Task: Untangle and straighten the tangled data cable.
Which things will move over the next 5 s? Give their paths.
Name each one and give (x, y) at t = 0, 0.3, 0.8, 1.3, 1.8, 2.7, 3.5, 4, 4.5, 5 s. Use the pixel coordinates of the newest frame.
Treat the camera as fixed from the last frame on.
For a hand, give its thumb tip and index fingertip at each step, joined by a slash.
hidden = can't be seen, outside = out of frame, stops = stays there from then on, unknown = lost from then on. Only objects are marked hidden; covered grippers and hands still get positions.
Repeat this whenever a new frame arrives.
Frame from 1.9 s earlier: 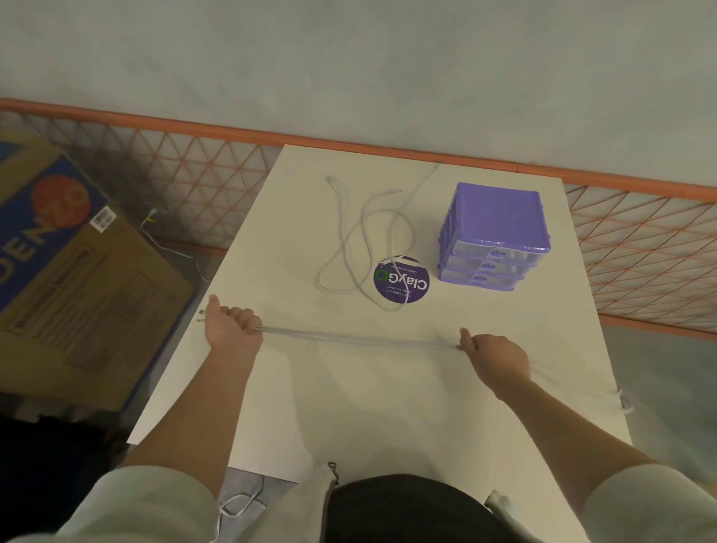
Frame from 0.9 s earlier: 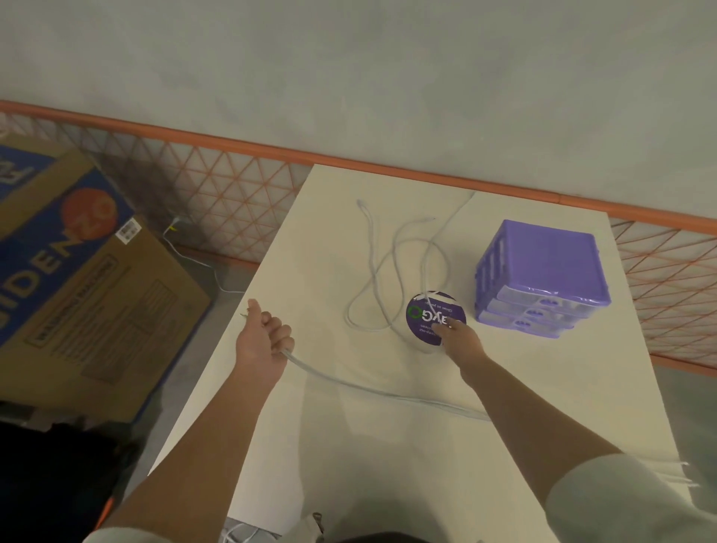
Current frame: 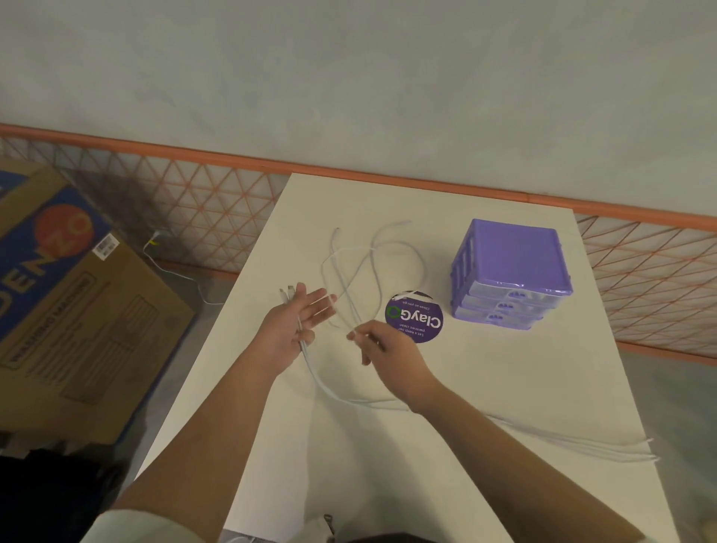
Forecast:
bundle of white data cables: (398, 405) (404, 405) (439, 412) (409, 409) (405, 405) (471, 425) (407, 371) (426, 390) (444, 369) (451, 379)
white data cable: (358, 334) (398, 368) (461, 369) (474, 368) (504, 380) (498, 396) (507, 372) (453, 363) (449, 354) (465, 363)
left hand: (306, 286)/(327, 295) (310, 281)/(328, 281) (316, 287)/(329, 283) (315, 284)/(335, 280) (290, 282)/(313, 280) (247, 287)/(276, 316) (199, 311)/(222, 328) (284, 275)/(278, 310) (441, 366)/(429, 369) (452, 372)/(443, 390)
right hand: (358, 335)/(349, 340) (392, 367)/(384, 373) (467, 369)/(455, 359) (376, 324)/(369, 330) (396, 359)/(387, 359) (338, 353)/(329, 367) (422, 358)/(430, 377) (457, 360)/(462, 392) (455, 365)/(457, 384) (460, 373)/(461, 399)

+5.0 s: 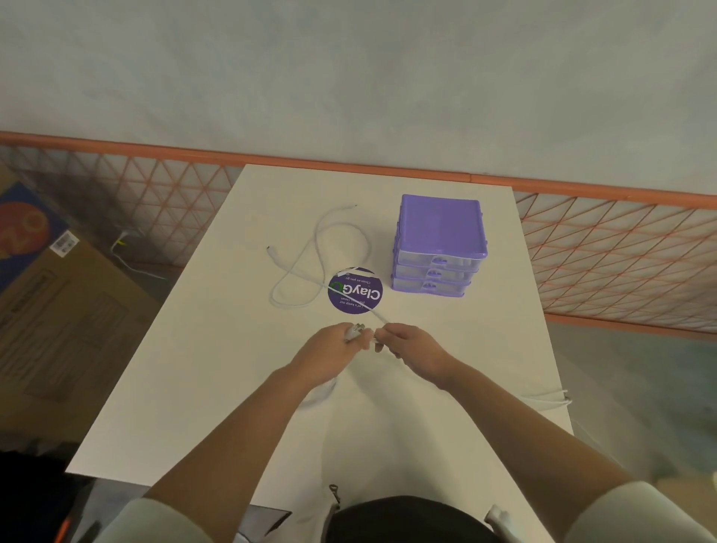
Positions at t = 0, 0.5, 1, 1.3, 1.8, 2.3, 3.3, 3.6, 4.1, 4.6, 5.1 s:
bundle of white data cables: (370, 336) (394, 342) (399, 346) (403, 349) (404, 346) (395, 335) (399, 342) (369, 331) (371, 337) (364, 348) (339, 349)
white data cable: (383, 321) (425, 313) (449, 344) (472, 326) (482, 345) (534, 379) hidden hidden hidden hidden hidden
left hand: (370, 330)/(365, 348) (363, 324)/(360, 348) (346, 324)/(347, 346) (348, 323)/(349, 346) (355, 320)/(355, 343) (366, 310)/(365, 331) (358, 320)/(357, 343) (359, 315)/(358, 338) (214, 278)/(216, 310) (167, 293)/(169, 323) (182, 269)/(186, 296)
right hand: (377, 330)/(377, 353) (431, 341)/(420, 343) (464, 334)/(499, 364) (485, 321)/(509, 341) (493, 328)/(505, 349) (406, 357)/(406, 326) (441, 329)/(445, 355) (378, 318)/(380, 341) (430, 324)/(426, 328) (424, 334)/(435, 364) (358, 302)/(358, 306)

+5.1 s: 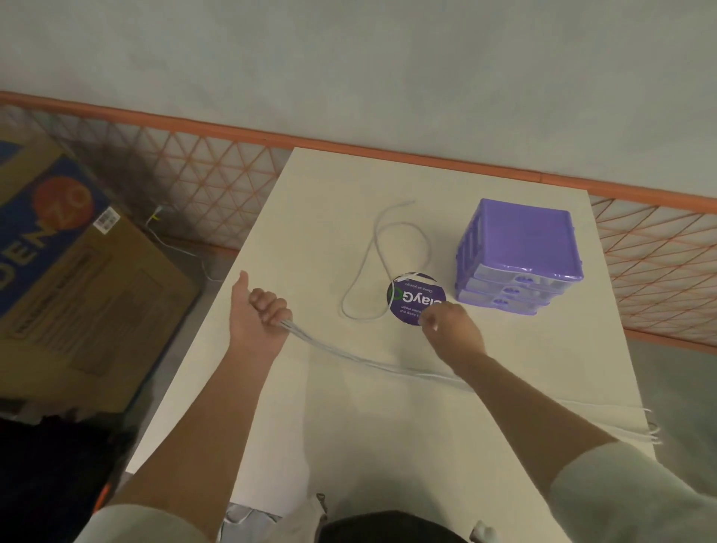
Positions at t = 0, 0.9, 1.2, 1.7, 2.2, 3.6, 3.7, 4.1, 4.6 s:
bundle of white data cables: (414, 373) (399, 366) (408, 372) (426, 390) (465, 404) (415, 385) (404, 383) (448, 396) (409, 359)
white data cable: (352, 286) (352, 286) (345, 290) (337, 295) (358, 298) (437, 341) (488, 383) (483, 371) (420, 345)
left hand: (248, 272)/(253, 304) (267, 272)/(263, 297) (264, 272)/(267, 296) (275, 271)/(304, 292) (312, 275)/(342, 302) (238, 288)/(263, 308) (239, 285)/(265, 305) (238, 283)/(263, 302) (202, 301)/(228, 310)
right hand: (427, 316)/(425, 319) (410, 297)/(408, 289) (405, 289)/(404, 296) (371, 296)/(374, 305) (338, 317)/(338, 323) (429, 351)/(443, 366) (401, 346)/(407, 350) (343, 342)/(354, 343) (425, 362)/(465, 369)

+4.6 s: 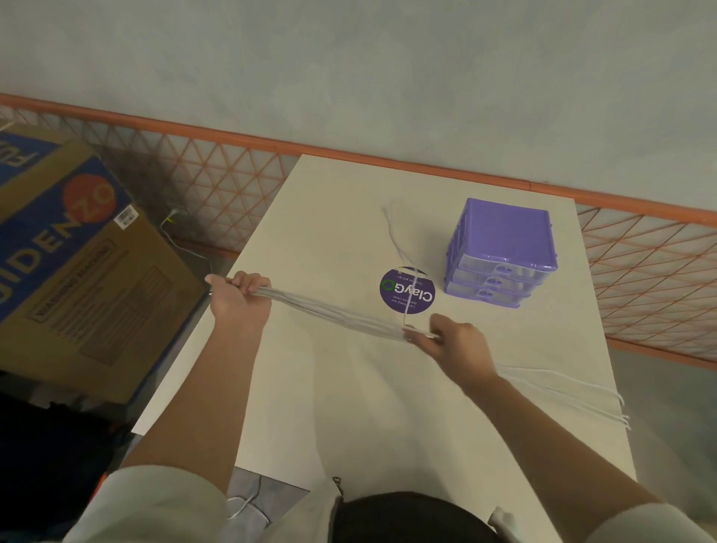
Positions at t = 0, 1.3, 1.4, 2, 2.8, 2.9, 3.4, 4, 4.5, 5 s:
bundle of white data cables: (392, 331) (461, 353) (463, 354) (468, 356) (487, 357) (489, 357) (489, 357) (491, 355) (480, 347) (483, 348)
white data cable: (406, 325) (458, 331) (459, 331) (477, 340) (575, 329) (577, 329) (579, 330) (589, 311) (600, 303) (610, 308)
left hand: (211, 274)/(233, 281) (460, 356)/(444, 349) (459, 355)/(438, 351) (466, 342)/(444, 347) (449, 326)/(434, 337) (449, 326)/(434, 338) (448, 324)/(431, 338) (448, 322)/(436, 337) (447, 322)/(431, 337) (445, 321)/(429, 338)
right hand: (406, 335)/(443, 341) (474, 345)/(462, 369) (481, 352)/(466, 367) (482, 357)/(490, 377) (604, 331)/(600, 337) (605, 322)/(602, 331) (607, 316)/(629, 327) (621, 327)/(629, 335) (657, 292)/(642, 302) (649, 321)/(627, 310)

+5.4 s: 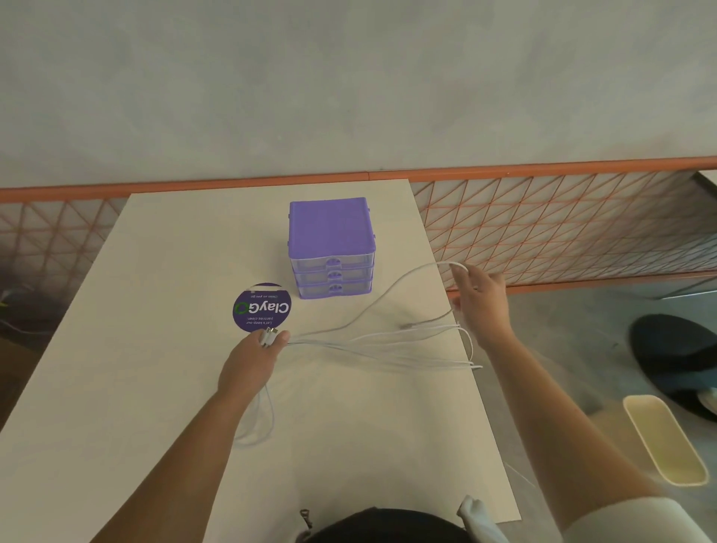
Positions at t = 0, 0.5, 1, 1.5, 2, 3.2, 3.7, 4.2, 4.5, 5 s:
bundle of white data cables: (330, 346) (332, 349) (305, 337) (333, 346) (292, 344) (261, 359) (235, 355) (238, 349) (236, 355) (222, 354)
white data cable: (426, 265) (427, 331) hidden hidden hidden hidden hidden hidden hidden hidden
left hand: (284, 330)/(271, 354) (284, 330)/(272, 354) (288, 325)/(278, 345) (286, 329)/(275, 350) (282, 331)/(277, 356) (15, 313)/(25, 347) (3, 328)/(21, 348) outside outside/(2, 379) outside/(8, 347)
right hand: (458, 266)/(451, 262) (463, 317)/(451, 294) (318, 348)/(313, 327) (400, 331)/(410, 353) (301, 332)/(312, 350) (143, 363)/(161, 330) (250, 332)/(276, 361) (280, 324)/(300, 355) (288, 329)/(306, 353) (126, 341)/(159, 364)

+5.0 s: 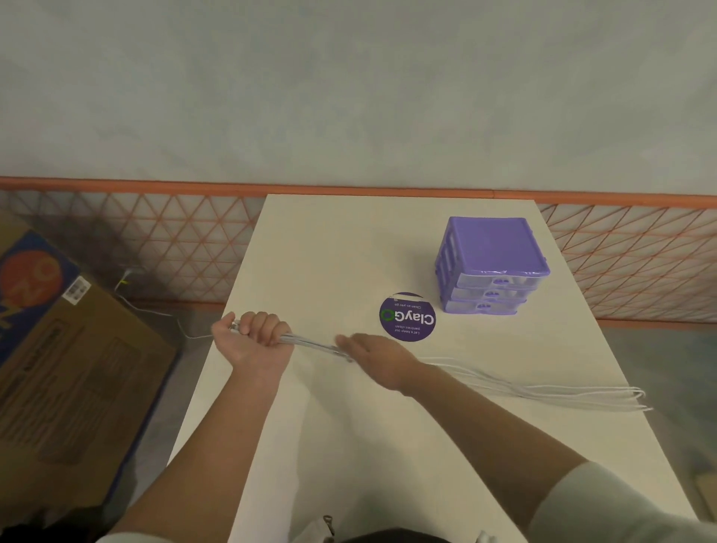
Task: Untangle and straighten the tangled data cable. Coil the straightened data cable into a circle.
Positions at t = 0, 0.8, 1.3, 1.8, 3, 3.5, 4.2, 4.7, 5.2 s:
bundle of white data cables: (426, 363) (422, 361) (427, 356) (386, 335) (408, 338) (411, 343) (417, 324) (426, 332) (425, 336)
left hand: (240, 311)/(247, 332) (261, 310)/(275, 306) (312, 321)/(286, 363) (297, 300)/(267, 328) (370, 295)/(376, 323) (378, 296)/(384, 323) (398, 298)/(402, 331) (401, 303)/(416, 322) (395, 303)/(415, 325)
right hand: (336, 338)/(350, 363) (318, 328)/(322, 351) (318, 329)/(328, 353) (394, 318)/(406, 341) (403, 339)/(417, 356) (407, 347)/(426, 369) (413, 321)/(435, 308) (429, 317)/(416, 290) (424, 307)/(410, 296)

